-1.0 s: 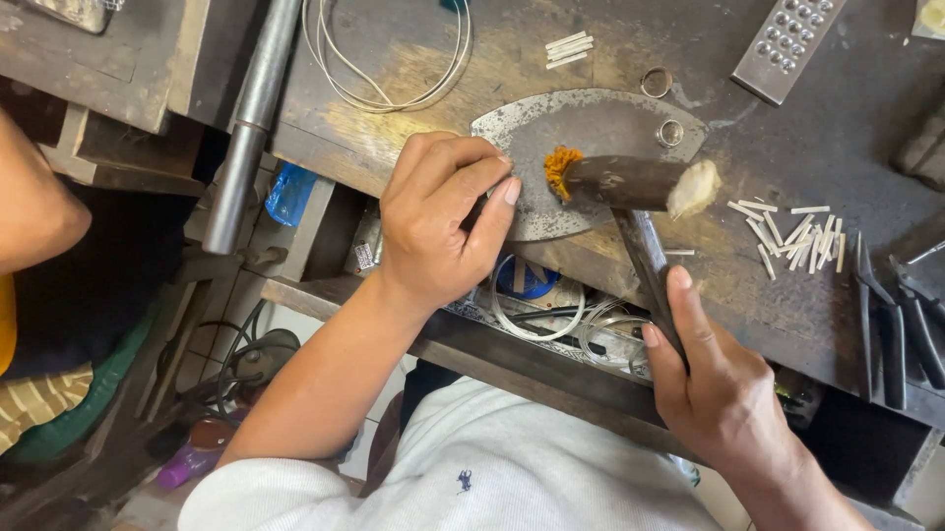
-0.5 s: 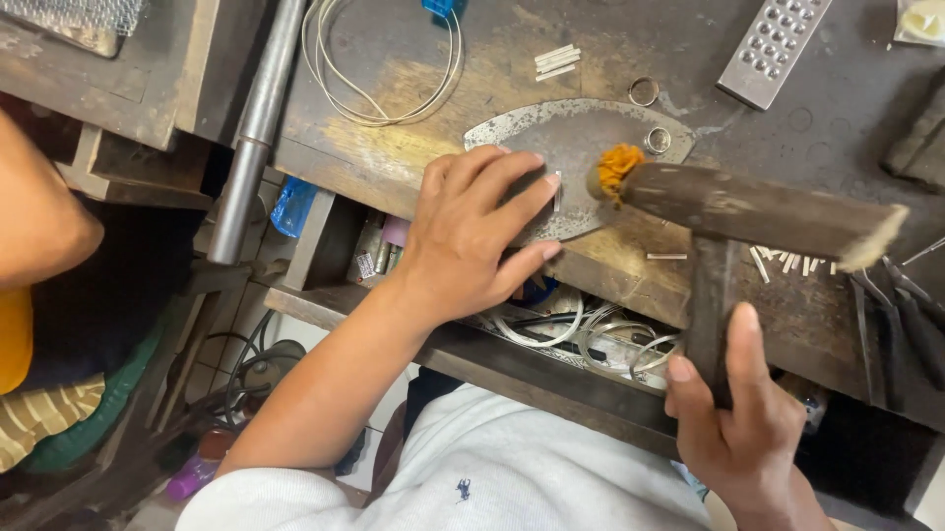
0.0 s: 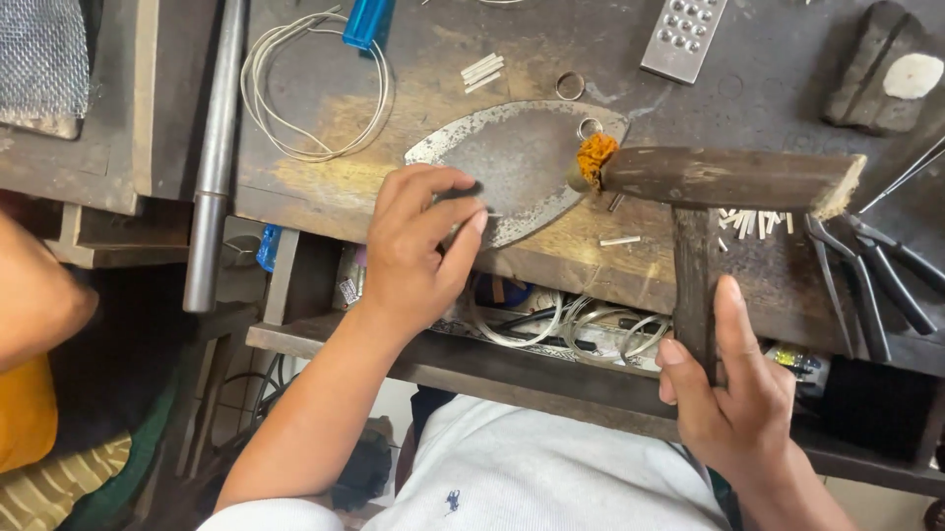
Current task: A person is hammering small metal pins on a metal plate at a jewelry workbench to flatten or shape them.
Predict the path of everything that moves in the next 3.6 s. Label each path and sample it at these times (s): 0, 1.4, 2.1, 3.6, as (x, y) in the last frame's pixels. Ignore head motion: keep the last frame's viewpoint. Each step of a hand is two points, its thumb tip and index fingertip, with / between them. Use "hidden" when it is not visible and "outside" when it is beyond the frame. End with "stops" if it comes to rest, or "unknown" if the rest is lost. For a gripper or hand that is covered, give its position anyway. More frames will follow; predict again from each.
hammer with orange cloth on its head: (697, 211) (659, 208) (582, 203) (686, 170)
small silver pin: (492, 215) (512, 199) (488, 203) (508, 197)
left hand: (482, 216)/(485, 215) (493, 200)/(495, 204) (458, 204)/(461, 199) (506, 246)/(492, 212)
right hand: (677, 349)/(729, 293) (661, 344)/(703, 287) (622, 328)/(640, 270) (662, 310)/(717, 245)

